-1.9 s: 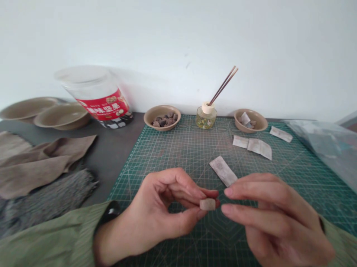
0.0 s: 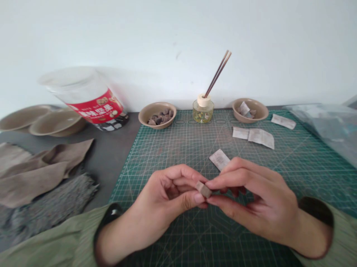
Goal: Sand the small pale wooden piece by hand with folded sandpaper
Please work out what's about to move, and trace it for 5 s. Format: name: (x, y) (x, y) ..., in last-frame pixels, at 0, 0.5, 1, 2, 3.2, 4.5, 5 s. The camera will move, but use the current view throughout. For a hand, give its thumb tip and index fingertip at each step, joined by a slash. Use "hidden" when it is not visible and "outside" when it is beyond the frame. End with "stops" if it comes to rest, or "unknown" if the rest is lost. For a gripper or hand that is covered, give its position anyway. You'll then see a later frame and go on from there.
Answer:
folded grey sandpaper: (221, 161) (221, 161) (221, 161) (226, 178) (218, 199) (216, 196) (215, 195)
left hand: (216, 200)/(204, 192) (219, 198)/(206, 194) (211, 198)/(203, 191) (203, 189)/(208, 192) (202, 195)/(203, 196) (199, 196)/(201, 197) (199, 196)/(202, 198)
right hand: (207, 197)/(209, 193) (208, 198)/(209, 199) (208, 194)/(211, 193) (212, 168)/(219, 171) (205, 187)/(220, 197) (205, 188)/(217, 195) (206, 186)/(216, 196)

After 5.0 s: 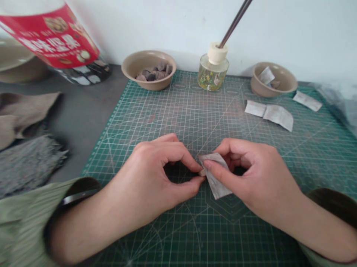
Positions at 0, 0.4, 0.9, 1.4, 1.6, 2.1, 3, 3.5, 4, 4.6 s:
folded grey sandpaper: (216, 177) (219, 181) (218, 179) (219, 180) (217, 179) (218, 181) (218, 177) (216, 176) (216, 179) (219, 184)

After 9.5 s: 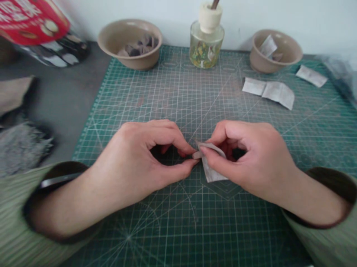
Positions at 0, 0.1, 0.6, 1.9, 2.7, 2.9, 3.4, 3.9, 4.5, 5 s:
small pale wooden piece: (197, 155) (194, 156) (195, 155) hidden (193, 162) (199, 165) (198, 173) (203, 173) (202, 170) (198, 149)
folded grey sandpaper: (213, 163) (211, 163) (217, 142) (217, 137) (210, 129) (210, 129) (210, 129) (210, 129) (214, 136) (228, 138)
left hand: (191, 157)/(189, 162) (191, 156)/(189, 161) (191, 159)/(195, 156) unknown
right hand: (200, 149)/(210, 159) (201, 148)/(211, 158) (207, 132)/(216, 143) (209, 128)/(216, 136) (208, 162)/(185, 164) (216, 168)/(200, 186) (225, 179)/(196, 178) (238, 165)/(234, 140) (212, 136)/(216, 132) (217, 124)/(218, 134)

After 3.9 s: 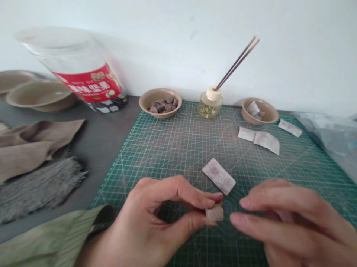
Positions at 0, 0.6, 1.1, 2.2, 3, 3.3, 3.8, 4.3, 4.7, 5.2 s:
small pale wooden piece: (214, 214) (213, 211) (207, 190) (203, 191) (204, 192) (204, 192) stops
folded grey sandpaper: (219, 177) (219, 175) (232, 181) (220, 199) (219, 203) (218, 202) (219, 202) (218, 201) (219, 202) (217, 200)
left hand: (222, 213)/(219, 217) (217, 211)/(213, 215) (206, 192)/(207, 192) (198, 192)/(199, 194) stops
right hand: (241, 208)/(237, 186) (217, 174)/(220, 171) (222, 168)/(223, 175) (205, 186)/(218, 195) (204, 189)/(216, 198) (204, 187)/(214, 197) (206, 188)/(213, 197) (205, 188)/(213, 198) (203, 190)/(213, 198) (204, 186)/(214, 196)

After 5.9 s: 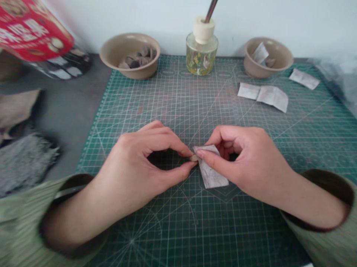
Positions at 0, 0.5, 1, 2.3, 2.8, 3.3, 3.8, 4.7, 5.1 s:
small pale wooden piece: (194, 158) (194, 158) (194, 159) (192, 159) (193, 160) (192, 160) (194, 158) (197, 150) (195, 154)
folded grey sandpaper: (211, 167) (211, 167) (211, 167) (208, 168) (209, 169) (209, 169) (211, 167) (214, 138) (215, 144)
left hand: (190, 159)/(191, 163) (188, 160)/(190, 162) (190, 161)/(190, 162) (190, 158)/(188, 163) (192, 160)/(189, 164) (191, 160)/(188, 164) (192, 160)/(188, 163) (195, 150)/(199, 150) (186, 153)/(194, 156)
right hand: (194, 156)/(206, 163) (196, 153)/(206, 162) (196, 154)/(208, 163) (194, 154)/(208, 163) (194, 155)/(210, 164) (193, 154)/(209, 163) (198, 153)/(211, 163) (185, 135)/(214, 133) (187, 140)/(217, 139)

